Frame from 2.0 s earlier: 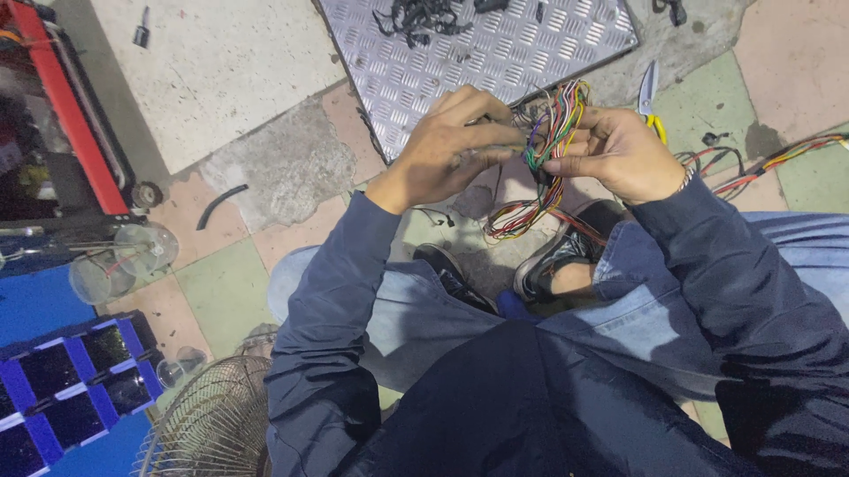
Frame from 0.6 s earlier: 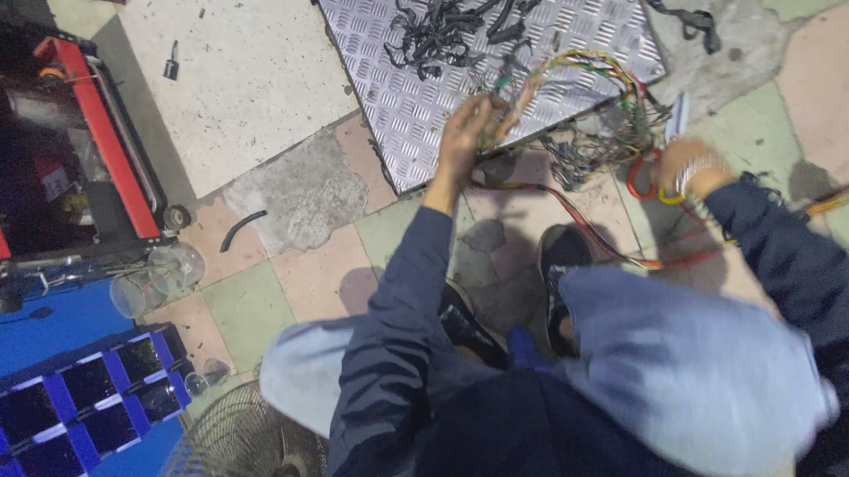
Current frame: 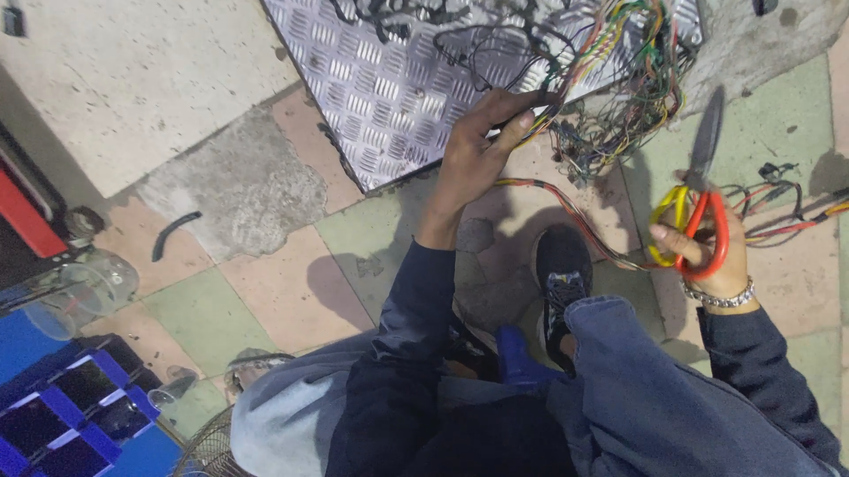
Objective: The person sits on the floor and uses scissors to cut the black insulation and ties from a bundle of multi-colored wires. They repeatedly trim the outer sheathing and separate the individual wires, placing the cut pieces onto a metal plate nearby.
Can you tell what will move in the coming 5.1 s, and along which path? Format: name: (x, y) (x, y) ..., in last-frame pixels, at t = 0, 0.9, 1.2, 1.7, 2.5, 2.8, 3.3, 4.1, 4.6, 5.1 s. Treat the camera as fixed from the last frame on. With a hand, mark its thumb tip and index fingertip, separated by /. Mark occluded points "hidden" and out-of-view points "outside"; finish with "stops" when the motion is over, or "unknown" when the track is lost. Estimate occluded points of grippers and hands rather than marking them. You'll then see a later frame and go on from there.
scissors with red and yellow handles: (696, 188) (603, 177) (591, 167) (600, 161) (576, 133) (562, 136) (554, 122) (679, 173) stops
bundle of multi-colored wires: (614, 80) (583, 86) (582, 86) (598, 86) (613, 59) (608, 67) (606, 68) (600, 102) (631, 196) (693, 231)
left hand: (531, 119)/(538, 95) (503, 122)/(502, 114) (508, 130)/(510, 124) (491, 121)/(499, 126) (497, 35)/(492, 23) (494, 76)/(488, 61) (494, 88)/(484, 72) (570, 162)/(552, 116) (610, 241)/(579, 255) (464, 137)/(439, 191)
right hand: (654, 231)/(676, 180) (582, 188)/(612, 203) (563, 180)/(585, 187) (558, 169)/(579, 178) (558, 134)/(556, 169) (543, 135)/(548, 182) (522, 128)/(561, 145) (600, 121)/(566, 128) (662, 226)/(608, 252) (821, 240)/(799, 272)

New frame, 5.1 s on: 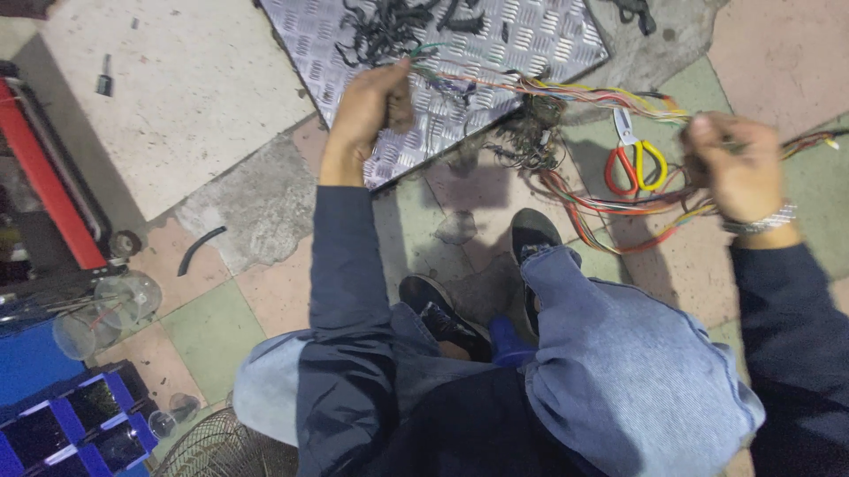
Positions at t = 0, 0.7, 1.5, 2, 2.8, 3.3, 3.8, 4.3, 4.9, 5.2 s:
bundle of multi-colored wires: (584, 113) (605, 114) (490, 132) (445, 158) (551, 62) (556, 53) (517, 11) (569, 102) (567, 149) (567, 146)
left hand: (409, 64)/(397, 98) (428, 114)/(410, 90) (407, 60)/(471, 52) (412, 34)/(418, 47) (447, 3)/(410, 66) (340, 30)/(343, 38) (435, 27)/(423, 7) (484, 107)/(473, 93) (511, 123)/(511, 130) (507, 122)/(505, 132)
right hand: (694, 117)/(693, 149) (642, 113)/(627, 137) (547, 197)/(536, 190) (526, 255)/(521, 245) (564, 16)/outside outside outside (592, 151)/(658, 148) (533, 170)/(534, 167) (535, 167)/(531, 171)

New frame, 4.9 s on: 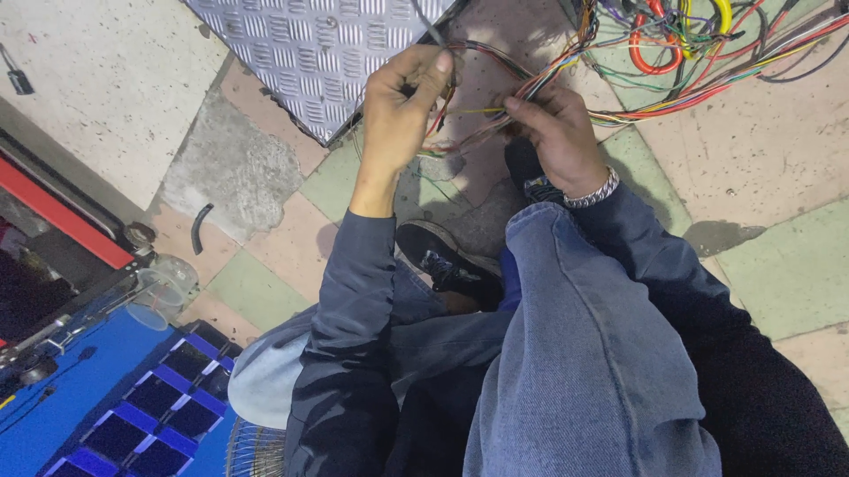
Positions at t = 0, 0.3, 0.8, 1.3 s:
left hand: (447, 62)/(455, 64) (441, 63)/(445, 73) (481, 93)/(483, 86) (495, 92)/(493, 102)
right hand: (508, 100)/(510, 94) (508, 99)/(506, 102) (504, 103)/(504, 97) (498, 113)/(484, 95)

